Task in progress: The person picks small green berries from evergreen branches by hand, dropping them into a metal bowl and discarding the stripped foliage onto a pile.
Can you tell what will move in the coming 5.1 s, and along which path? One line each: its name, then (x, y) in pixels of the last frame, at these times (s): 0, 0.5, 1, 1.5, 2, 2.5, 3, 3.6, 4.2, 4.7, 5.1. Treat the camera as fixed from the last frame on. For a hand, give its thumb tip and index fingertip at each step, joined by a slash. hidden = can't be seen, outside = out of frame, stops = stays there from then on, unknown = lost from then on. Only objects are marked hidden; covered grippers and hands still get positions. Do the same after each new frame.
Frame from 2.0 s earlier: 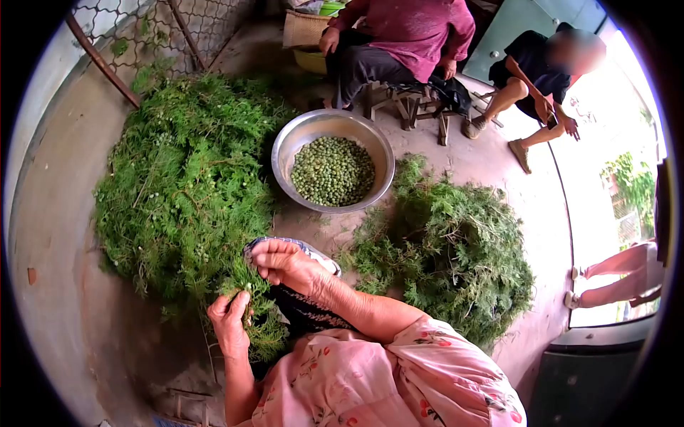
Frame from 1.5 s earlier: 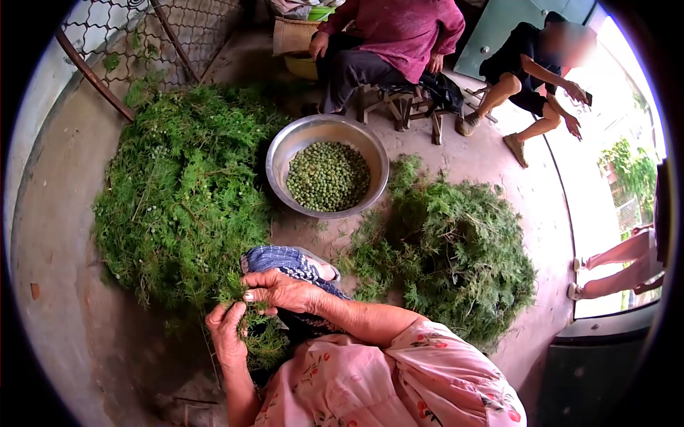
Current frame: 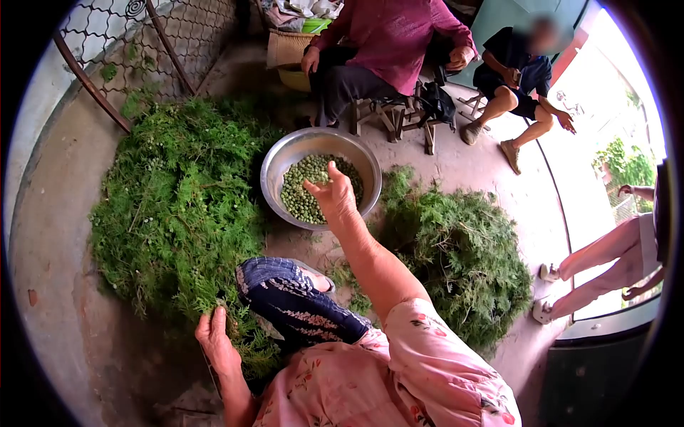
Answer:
evergreen branch: (239, 327) (241, 324) (244, 327) (244, 330) (246, 331) (213, 336) (209, 336) (210, 325) (211, 335) stops
left hand: (218, 310)/(221, 310) (226, 310)/(227, 309) (230, 313)/(233, 319) (233, 316)/(236, 321) (233, 314)/(235, 318) (174, 315)/(176, 311) (182, 316)/(183, 309) (232, 322)/(227, 315) (189, 314)/(187, 311) (255, 332)/(244, 322) (240, 325)/(235, 331)
right hand: (332, 162)/(329, 169) (322, 191)/(320, 192) (253, 272)/(246, 273) (253, 275)/(245, 276) (254, 276)/(248, 278) (262, 306)/(254, 305) (236, 326)/(233, 321) (236, 294)/(229, 294) (240, 348)/(241, 343) (239, 320)/(241, 318) (235, 300)/(234, 302)

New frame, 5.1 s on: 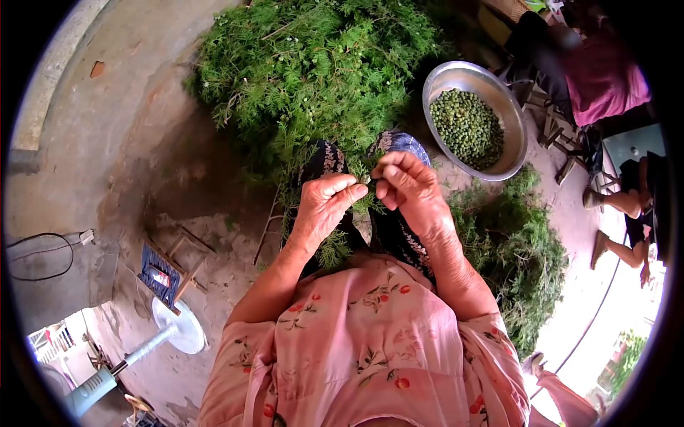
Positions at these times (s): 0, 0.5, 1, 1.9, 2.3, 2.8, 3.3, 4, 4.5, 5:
evergreen branch: (318, 176) (312, 188) (303, 195) (307, 178) (322, 180) (329, 197) (330, 200) (318, 200) (210, 117) (198, 128)
left hand: (364, 191)/(352, 193) (365, 198)/(359, 184) (350, 192)/(340, 176) (273, 163)/(272, 158) (301, 191)/(294, 171) (300, 189)/(298, 179) (306, 202)/(302, 184) (293, 194)/(297, 184) (214, 150)/(240, 129) (224, 119)/(242, 93)
right hand: (391, 163)/(383, 164) (444, 132)/(435, 127) (363, 171)/(360, 149) (352, 149)/(347, 131) (337, 136)/(342, 115) (362, 153)/(350, 128) (350, 156)/(348, 135) (452, 104)/(448, 95) (423, 119)/(422, 107) (311, 221)/(312, 176)

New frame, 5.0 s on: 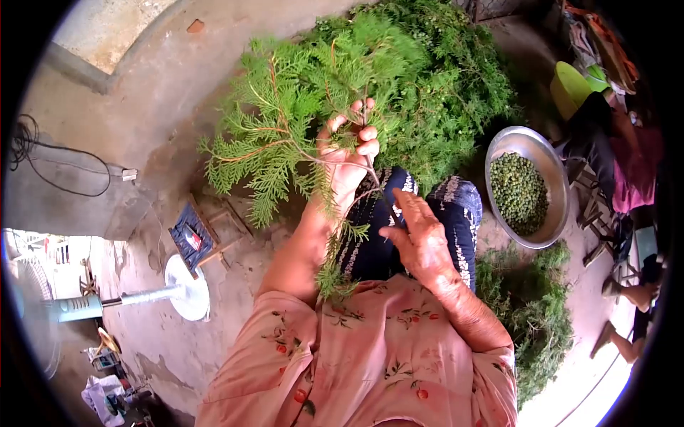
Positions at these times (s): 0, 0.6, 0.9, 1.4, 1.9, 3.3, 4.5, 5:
evergreen branch: (312, 117) (454, 107) (504, 140) (588, 293) (525, 314) hidden hidden hidden
left hand: (338, 119)/(359, 104) (414, 130)/(414, 120) (440, 176)/(443, 174) (457, 194)/(461, 192) (407, 160)/(412, 155) (318, 101)/(320, 100) (285, 114)/(293, 112) (289, 112)/(296, 113)
right hand: (385, 229)/(398, 192) (492, 194)/(481, 202) (526, 233)/(517, 238) (565, 330)/(558, 330) (522, 343)/(518, 344) (383, 183)/(381, 181) (368, 187)/(363, 170) (360, 194)/(358, 179)

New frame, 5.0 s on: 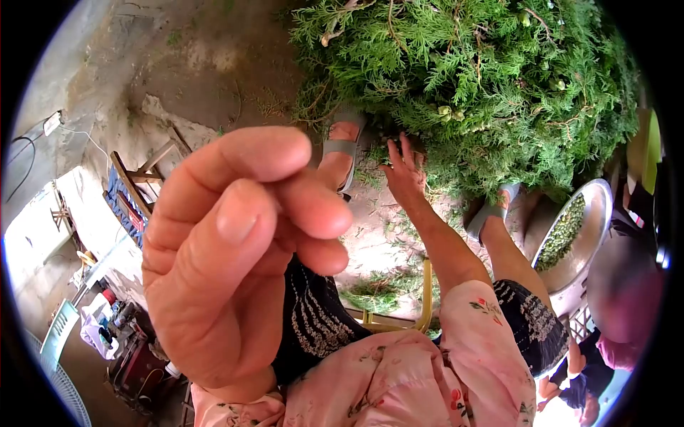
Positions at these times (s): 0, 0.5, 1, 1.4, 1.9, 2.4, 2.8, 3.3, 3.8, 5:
handful of green berries and leaf scraps: hidden hidden hidden hidden (462, 178) (630, 311) (630, 318) (615, 302) (617, 244) (624, 241)
left hand: (228, 185)/(287, 131) (289, 191)/(323, 166) (360, 202)/(377, 199) (356, 183)/(393, 154) (482, 108)/(489, 74) unknown
right hand: (385, 168)/(391, 143) (367, 164)/(360, 134) (378, 167)/(371, 150) (370, 155)/(365, 145) (470, 141)/(459, 139) unknown

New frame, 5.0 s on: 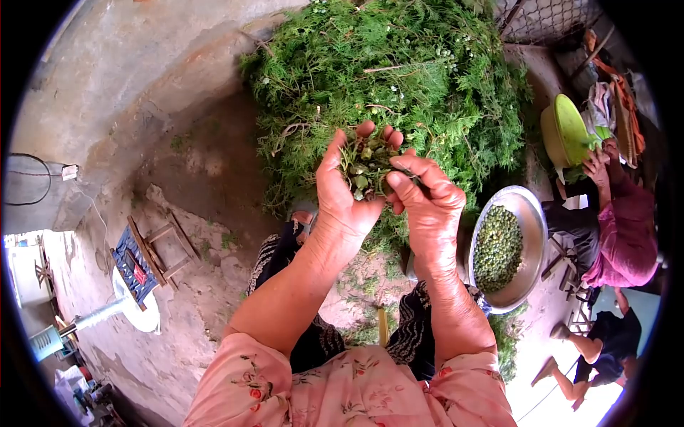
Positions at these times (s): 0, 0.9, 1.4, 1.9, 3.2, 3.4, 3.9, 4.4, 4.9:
handful of green berries and leaf scraps: (368, 167) (362, 164) (362, 158) (347, 151) (378, 160) (376, 167) (376, 167) (371, 168) (354, 153)
small evergreen sprig: hidden (391, 157) (404, 150) (423, 144) hidden hidden hidden hidden hidden
pinch of leaf scraps: hidden hidden hidden hidden hidden hidden (379, 176) (407, 164) hidden
left hand: (342, 136)/(375, 127) (338, 136)/(368, 127) (334, 131)/(364, 125) (321, 124)/(346, 115) (367, 137)/(386, 131) (370, 140)/(387, 133) (363, 139)/(388, 139) (350, 136)/(374, 133) (320, 121)/(350, 120)
right hand: (390, 180)/(395, 163) (402, 160)/(408, 148) (431, 151)/(434, 141) (442, 152)/(444, 139) (371, 187)/(385, 156) (380, 184)/(382, 159) (381, 179)/(380, 166) (420, 160)/(421, 148) (364, 270)/(358, 260)

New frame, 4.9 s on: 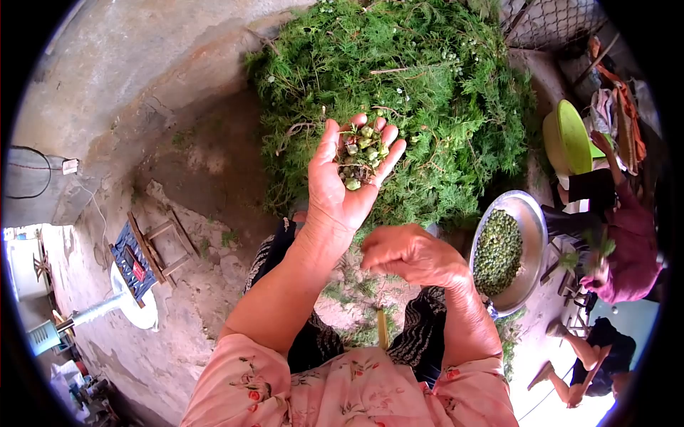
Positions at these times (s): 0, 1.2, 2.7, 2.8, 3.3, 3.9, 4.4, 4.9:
handful of green berries and leaf scraps: (362, 155) (385, 166) (398, 176) (398, 180) (399, 183) (400, 185) (392, 175) (397, 180)
left hand: (329, 122)/(359, 121) (365, 132)/(394, 131) (378, 141)/(407, 142) (377, 144)/(405, 145) (390, 143)/(408, 153) (389, 149)/(399, 158) (368, 143)/(403, 136) (392, 146)/(401, 147)
right hand: (370, 272)/(364, 262) (437, 171)/(432, 154) (433, 158)/(431, 147) (420, 165)/(420, 147) (428, 171)/(430, 154) (446, 156)/(442, 149) (415, 178)/(420, 160) (428, 172)/(429, 157)

